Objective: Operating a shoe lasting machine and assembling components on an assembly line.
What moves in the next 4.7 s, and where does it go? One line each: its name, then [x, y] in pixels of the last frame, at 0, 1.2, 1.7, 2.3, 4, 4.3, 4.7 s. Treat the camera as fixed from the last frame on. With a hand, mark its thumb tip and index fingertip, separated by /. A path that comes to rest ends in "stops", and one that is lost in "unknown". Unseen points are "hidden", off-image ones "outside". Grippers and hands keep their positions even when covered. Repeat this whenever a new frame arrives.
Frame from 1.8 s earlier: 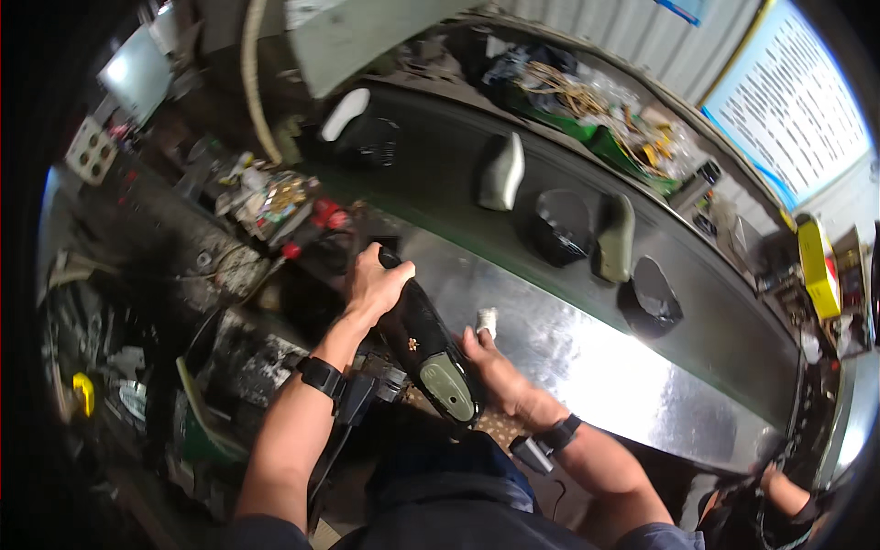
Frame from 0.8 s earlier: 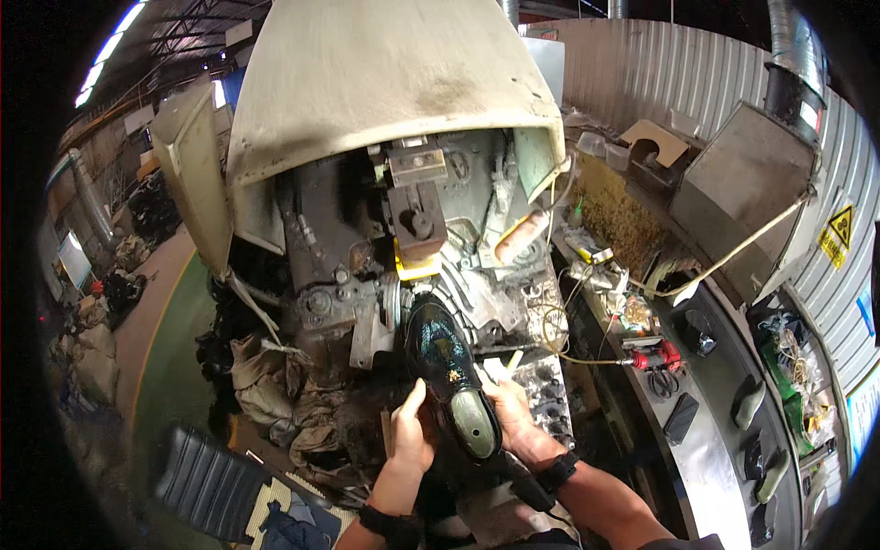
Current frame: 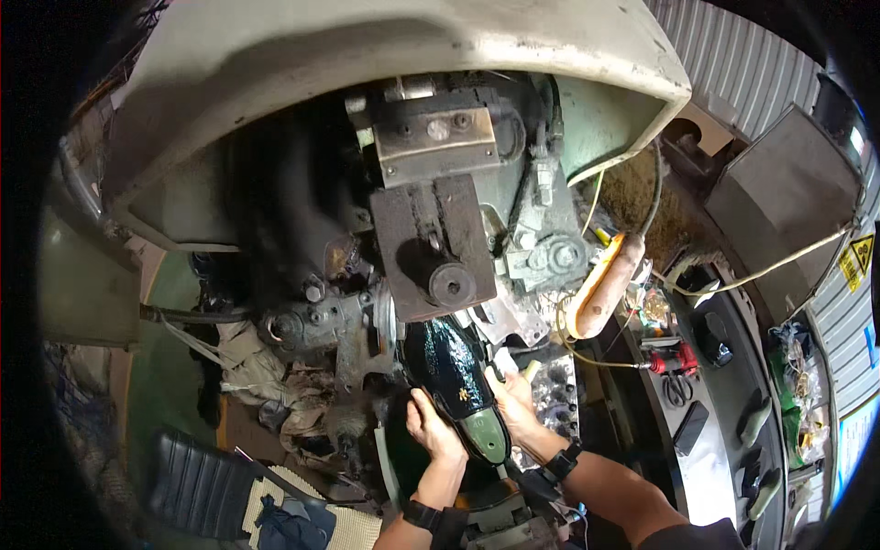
left hand: [413, 391]/[431, 393] [433, 398]/[452, 380] [342, 465]/[332, 458] [472, 505]/[464, 494] [356, 515]/[388, 503] [591, 494]/[600, 478] [679, 528]/[681, 511]
right hand: [486, 371]/[483, 362] [502, 393]/[482, 380] [601, 388]/[588, 400] [615, 401]/[602, 402] outside/[615, 524] outside/[722, 519] outside

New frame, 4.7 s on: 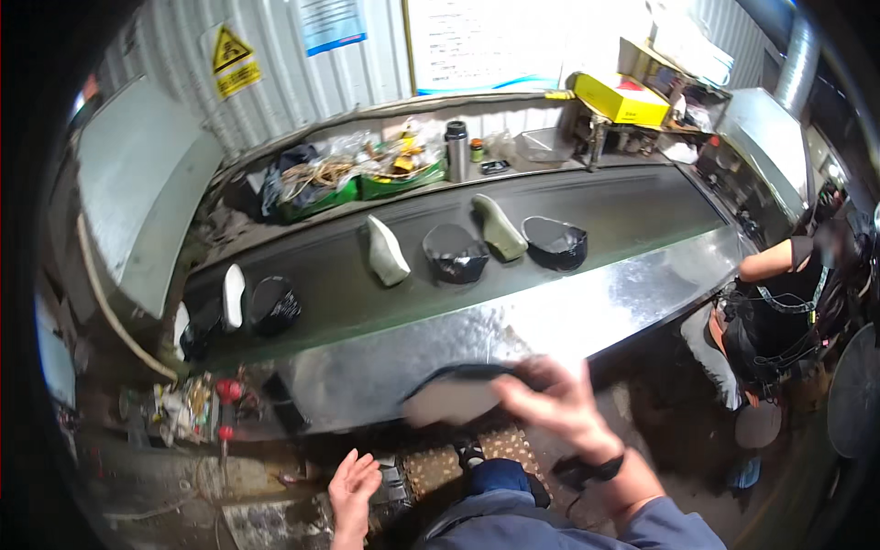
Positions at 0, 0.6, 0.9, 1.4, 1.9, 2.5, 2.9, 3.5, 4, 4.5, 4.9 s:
black lasted shoe with white insole: [461, 395] [604, 151] [604, 151] [604, 151] hidden hidden hidden hidden hidden hidden hidden
black leather shoe upper: [555, 243] [542, 254] [573, 224] [583, 245] [531, 372] [507, 372] [436, 390] [442, 398] [399, 398] [307, 494] outside
green plastic shoe last: [499, 230] [499, 230] [499, 230] [535, 243] [457, 389] [430, 381] [450, 413] [453, 414] [423, 416] [335, 541] outside
left hand: [367, 477]/[358, 455] [372, 470]/[362, 458] [371, 470]/[363, 462] [376, 460]/[369, 446] [454, 392]/[466, 383] [436, 370]/[402, 359] [407, 337]/[404, 345] [429, 344]/[405, 341] [349, 344]/[338, 353] [201, 510]/[207, 517] outside
right hand: [509, 389]/[508, 369] [594, 257]/[620, 256] [562, 220]/[578, 215] [544, 282]/[560, 251] [515, 404]/[534, 378] [537, 385]/[531, 379] [451, 440]/[455, 411] [452, 435]/[460, 393] [407, 368]/[422, 367] [271, 510]/[271, 504] outside

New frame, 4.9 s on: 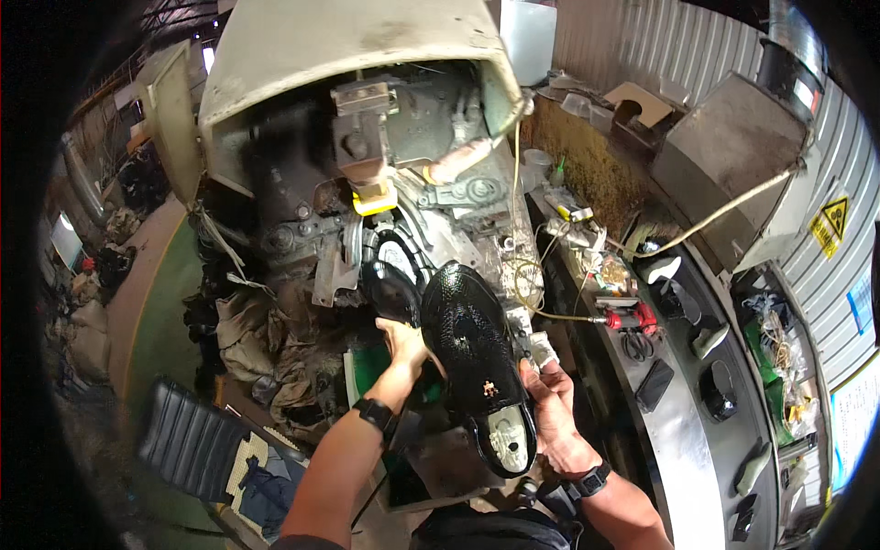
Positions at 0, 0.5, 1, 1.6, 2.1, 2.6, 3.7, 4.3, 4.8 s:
black leather shoe upper: [472, 351] [398, 289] [397, 276] [402, 283] [403, 285] [399, 278] [400, 285] [402, 280] [408, 292]
green plastic shoe last: [507, 437] [426, 351] [415, 329] [422, 346] [418, 343] stops
left hand: [438, 318]/[390, 315] [379, 312]/[403, 309] [380, 303]/[388, 311] [382, 317]/[396, 327] [382, 318]/[405, 312] [382, 315]/[396, 315] [384, 325]/[399, 316] [383, 319]/[409, 314] [352, 355]/[347, 349]
right hand: [525, 366]/[523, 353] [446, 308]/[438, 308] [438, 300]/[441, 301] [441, 306]/[434, 309] [444, 304]/[433, 307] [442, 305]/[437, 303] [445, 310]/[433, 309] [445, 316]/[434, 308] [487, 342]/[488, 346]

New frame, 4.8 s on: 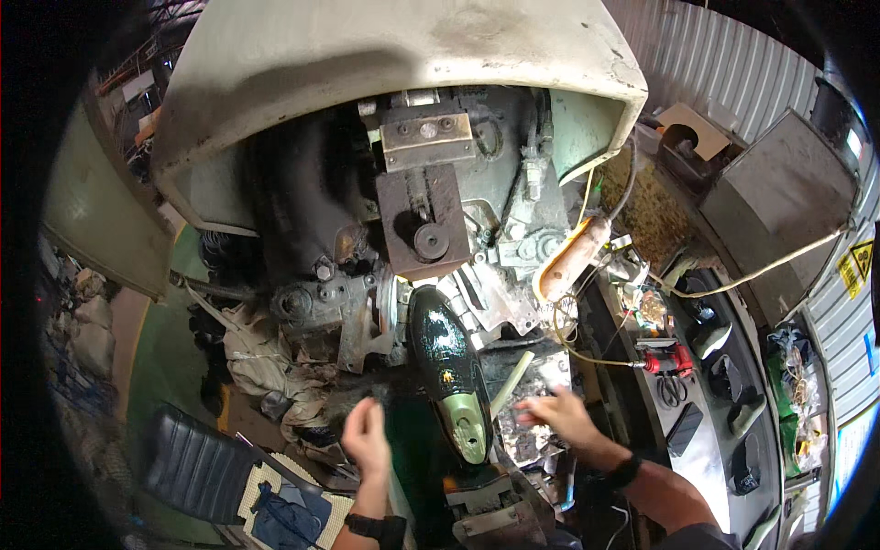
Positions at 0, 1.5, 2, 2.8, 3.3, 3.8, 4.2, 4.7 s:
glossy black shoe on green last: hidden hidden [318, 548] [700, 544] outside hidden hidden hidden
green plastic shoe last: [751, 522] [751, 522] [751, 522] [751, 522] [751, 522] [751, 522] outside [697, 548]
left hand: [380, 410]/[373, 400] [470, 472]/[452, 451] [276, 505]/[267, 490] [640, 457]/[641, 453] [683, 523]/[676, 513] [655, 501]/[657, 493] [652, 504]/[652, 495] [700, 549]/[695, 540]
right hand: [532, 400]/[529, 400] [625, 421]/[617, 412] [592, 440]/[580, 430] outside/[713, 529] unknown

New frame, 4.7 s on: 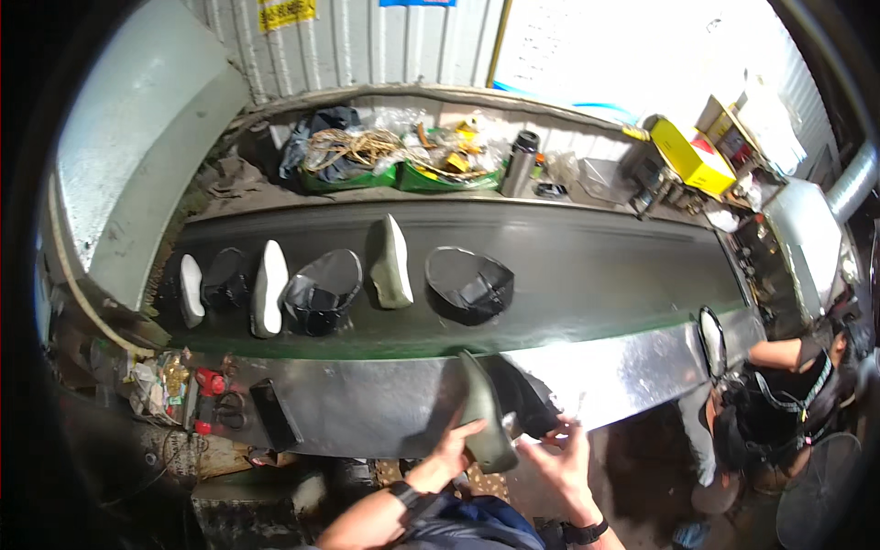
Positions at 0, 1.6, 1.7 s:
black leather shoe upper: [529, 400] [453, 426] [450, 425]
green plastic shoe last: [483, 415] [472, 462] [471, 462]
left hand: [480, 425]/[474, 402] [447, 388]/[418, 371] [446, 390]/[419, 373]
right hand: [529, 440]/[569, 405] [458, 478]/[479, 443] [457, 477]/[478, 444]

